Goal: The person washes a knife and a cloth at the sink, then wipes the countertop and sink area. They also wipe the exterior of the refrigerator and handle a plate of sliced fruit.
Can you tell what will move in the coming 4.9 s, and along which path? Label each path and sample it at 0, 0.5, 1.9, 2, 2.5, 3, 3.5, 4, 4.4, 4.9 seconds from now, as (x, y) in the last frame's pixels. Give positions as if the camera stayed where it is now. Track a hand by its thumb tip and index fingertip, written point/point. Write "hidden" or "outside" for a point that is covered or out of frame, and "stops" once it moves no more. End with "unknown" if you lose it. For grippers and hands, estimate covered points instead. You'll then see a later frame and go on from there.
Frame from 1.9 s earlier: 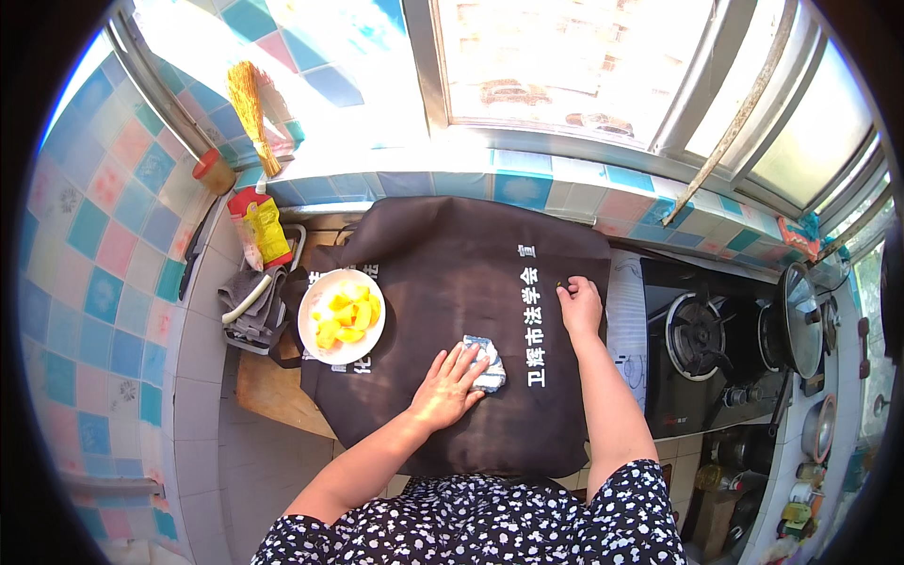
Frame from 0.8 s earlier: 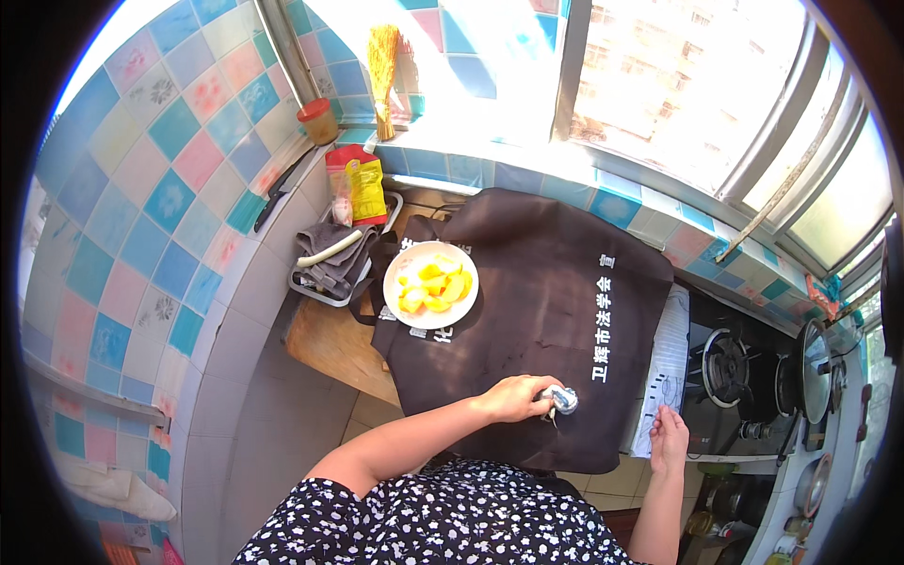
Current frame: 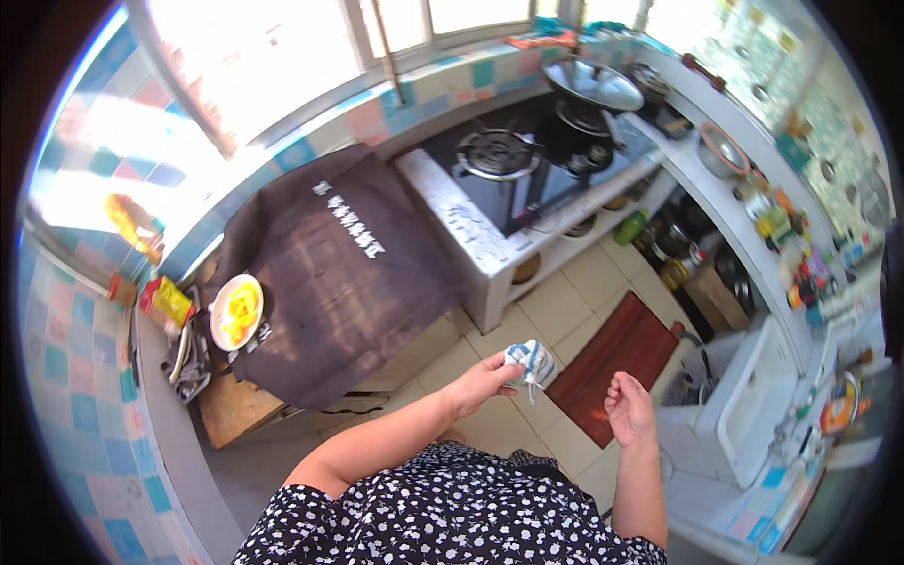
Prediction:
blue-striped white cloth: (530, 363) (693, 452) (695, 360) (712, 377) (755, 462) (791, 492) (759, 543) (790, 508) (774, 532) (766, 517)
left hand: (525, 367)/(534, 360) (691, 450)/(691, 448) (703, 349)/(703, 350) (717, 366)/(717, 366) (769, 450)/(772, 451) (777, 454)/(775, 457) (785, 440)/(782, 446) (783, 447)/(778, 453) (779, 465)/(774, 471) (782, 473)/(773, 475)
right hand: (625, 379)/(620, 377) (712, 493)/(709, 497) (757, 474)/(774, 465) (746, 478)/(765, 468) (753, 464)/(760, 455) (785, 488)/(790, 492) (754, 547)/(761, 545) (778, 518)/(787, 515) (761, 537)/(770, 537) (773, 516)/(773, 511)

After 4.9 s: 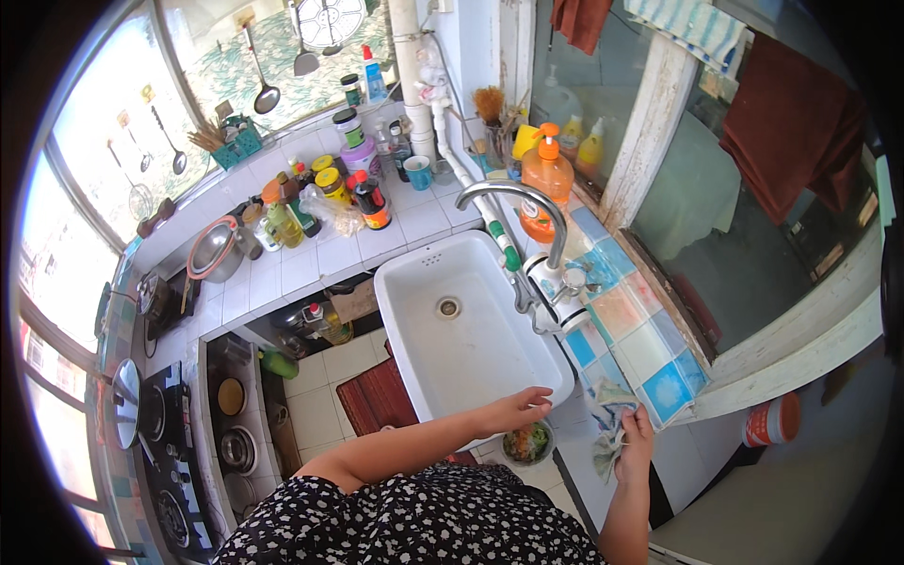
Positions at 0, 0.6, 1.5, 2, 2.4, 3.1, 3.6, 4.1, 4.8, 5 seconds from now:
blue-striped white cloth: (612, 427) (349, 343) (361, 229) (412, 243) (441, 219) (464, 230) (393, 278) (418, 380) (544, 397) (555, 384)
dark sauce bottle with red cap: (370, 201) (370, 201) (370, 201) (370, 201) (373, 202) (400, 192) stops
left hand: (545, 402)/(550, 394) (323, 333)/(332, 321) (360, 246)/(371, 235) (360, 199)/(357, 168) (365, 197)/(371, 178) (394, 183)/(395, 169) (381, 177)/(385, 153) (375, 301)/(392, 295) (395, 363)/(413, 359) (399, 357)/(416, 351)
right hand: (620, 411)/(614, 402) (380, 329)/(375, 334) (383, 233)/(366, 240) (387, 252)/(397, 253) (425, 229)/(438, 217) (449, 240)/(467, 233) (383, 290)/(396, 279) (407, 398)/(422, 377) (525, 412)/(550, 403) (548, 404)/(570, 388)

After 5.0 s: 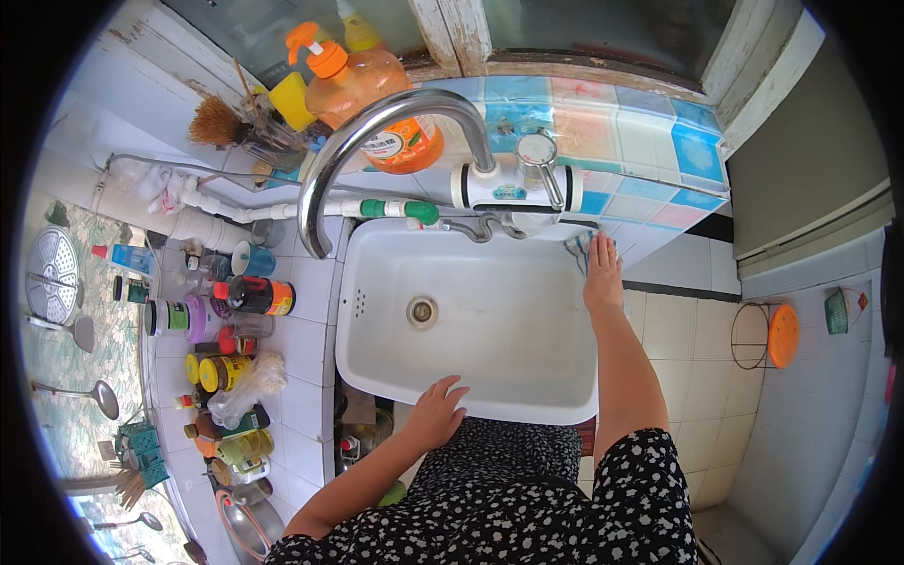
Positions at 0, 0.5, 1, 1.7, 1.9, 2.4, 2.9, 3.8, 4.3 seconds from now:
blue-striped white cloth: (582, 251) (421, 337) (314, 374) (311, 408) (345, 381) (393, 406) (601, 497) (842, 322) (831, 156)
clear plastic bag of pale food: (251, 387) (251, 387) (251, 387) (251, 387) (251, 387) (258, 367) (480, 386) (835, 278) (821, 134)
left hand: (462, 413)/(465, 390) (417, 336)/(415, 320) (334, 395)/(321, 382) (309, 424)/(283, 389) (257, 401)/(238, 381) (239, 356)/(235, 350) (488, 380)/(534, 337) (839, 275)/(836, 260) (830, 140)/(821, 121)
right hand: (598, 272)/(597, 239) (435, 351)/(435, 321) (401, 381)/(401, 368) (327, 412)/(312, 382) (345, 378)/(344, 358) (388, 381)/(392, 381) (616, 485)/(611, 466) (839, 310)/(854, 272) (827, 143)/(822, 130)

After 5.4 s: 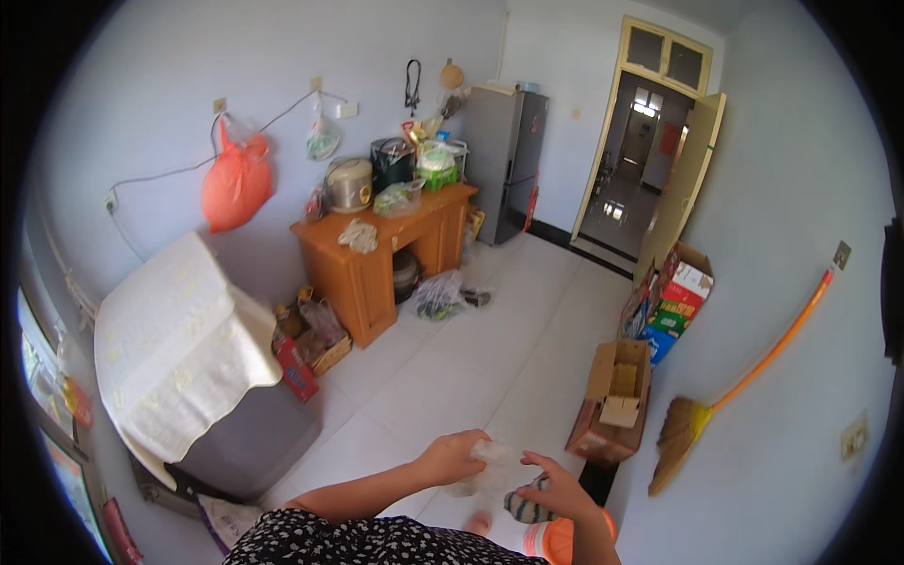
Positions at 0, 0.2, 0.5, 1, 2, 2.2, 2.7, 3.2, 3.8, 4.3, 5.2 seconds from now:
blue-striped white cloth: (530, 503) (536, 411) (541, 326) (595, 265) (550, 189) (539, 188) (518, 191) (515, 206) (518, 206) (545, 194) (549, 191)
clear plastic bag of pale food: (487, 469) (524, 366) (530, 293) (550, 217) (518, 170) (514, 173) (512, 180) (508, 183) (525, 176) (540, 187) (506, 201)
gray lower refrigerator door: (516, 209) (516, 209) (516, 209) (516, 209) (516, 209) (516, 209) (516, 209) (503, 214) (513, 209) (539, 188) (544, 192)
left hand: (482, 465)/(487, 444) (513, 381)/(516, 360) (522, 304)/(522, 289) (545, 225)/(544, 219) (517, 176)/(514, 175) (511, 179)/(506, 178) (508, 186)/(503, 187) (506, 189)/(501, 192) (522, 181)/(517, 183) (536, 192)/(531, 194) (502, 201)/(494, 201)
right hand: (520, 492)/(526, 456) (525, 399)/(525, 381) (534, 314)/(532, 310) (600, 257)/(594, 258) (551, 183)/(549, 186) (537, 183)/(535, 186) (515, 197)/(507, 194) (505, 209)/(502, 207) (510, 207)/(507, 207) (544, 193)/(541, 192) (551, 192)/(549, 189)

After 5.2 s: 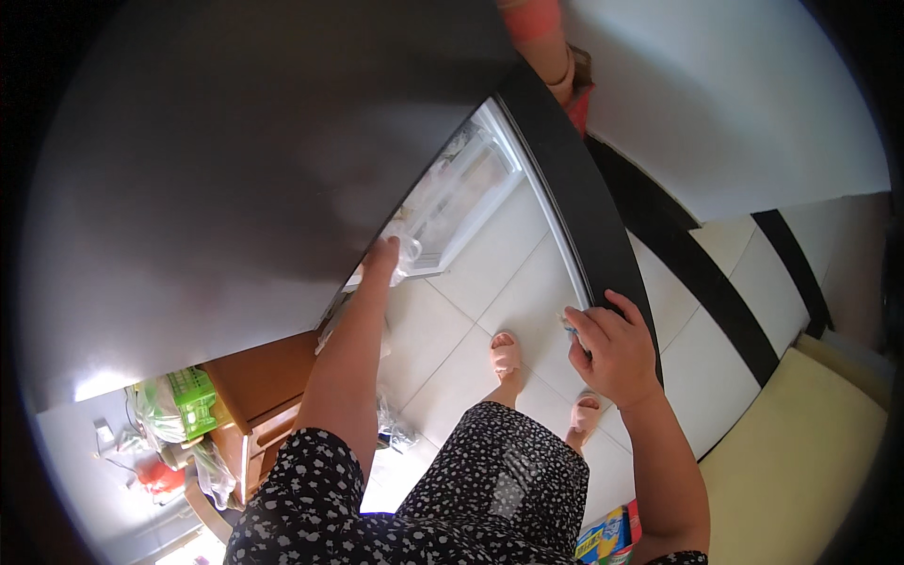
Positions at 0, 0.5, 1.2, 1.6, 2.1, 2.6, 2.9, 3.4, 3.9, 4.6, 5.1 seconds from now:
blue-striped white cloth: (571, 329) (572, 327) (581, 331) (584, 330) (586, 327) (586, 331) (589, 332) (588, 333) (532, 351) (573, 412) (486, 564)
clear plastic bag of pale food: (403, 250) (421, 279) (447, 354) (367, 291) (384, 271) hidden hidden hidden hidden hidden hidden
gray lower refrigerator door: (582, 219) (584, 215) (585, 210) (583, 209) (584, 211) (579, 212) (584, 209) (583, 210) (552, 220) (437, 232) (419, 254)
translucent freezer drawer: (441, 191) (439, 207) (425, 206) (425, 206) (425, 206) (429, 210) (433, 200) (443, 181) hidden hidden hidden
left hand: (396, 239)/(373, 231) (414, 258)/(388, 235) (418, 354)/(435, 341) (349, 274)/(355, 258) (361, 259)/(344, 260) (391, 264)/(370, 247) (402, 271)/(371, 257) (390, 221)/(397, 219) (462, 342)/(472, 334) (367, 298)/(373, 287) outside/(477, 530)
right hand: (582, 333)/(575, 312) (585, 335)/(577, 313) (590, 331)/(583, 310) (592, 333)/(585, 311) (595, 330)/(588, 308) (593, 332)/(584, 310) (594, 333)/(587, 310) (596, 333)/(587, 312) (537, 342)/(531, 325) (597, 377)/(583, 361) (471, 564)/(474, 546)

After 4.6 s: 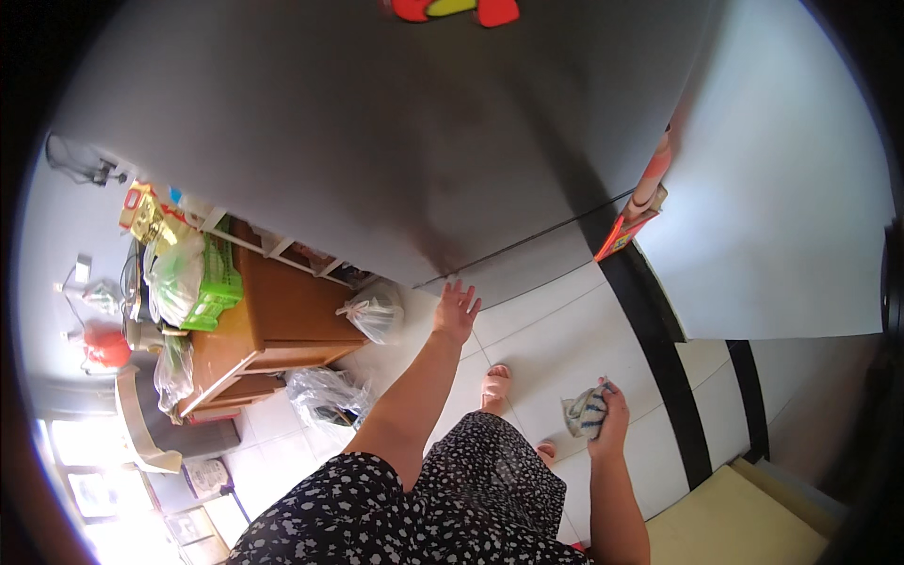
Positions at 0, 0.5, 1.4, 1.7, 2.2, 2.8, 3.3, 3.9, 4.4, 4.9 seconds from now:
blue-striped white cloth: (585, 412) (512, 502) outside outside (192, 554) (195, 561) (188, 558) (183, 555) (178, 556) (172, 551)
gray lower refrigerator door: (523, 266) (505, 274) (505, 274) hidden hidden hidden hidden hidden hidden hidden
left hand: (456, 286)/(457, 281) (514, 507)/(514, 469) outside outside (185, 549)/(182, 542) (189, 556)/(188, 554) (183, 554)/(182, 552) (180, 552)/(179, 551) (176, 553)/(174, 552) (170, 547)/(167, 545)
right hand: (609, 391)/(602, 380) (512, 491)/(514, 479) (223, 542)/(220, 542) (184, 539)/(182, 545) (163, 536)/(170, 540) (178, 551)/(187, 556) (179, 544)/(182, 546) (178, 550)/(181, 552) (175, 551)/(177, 553) (170, 544)/(171, 546)

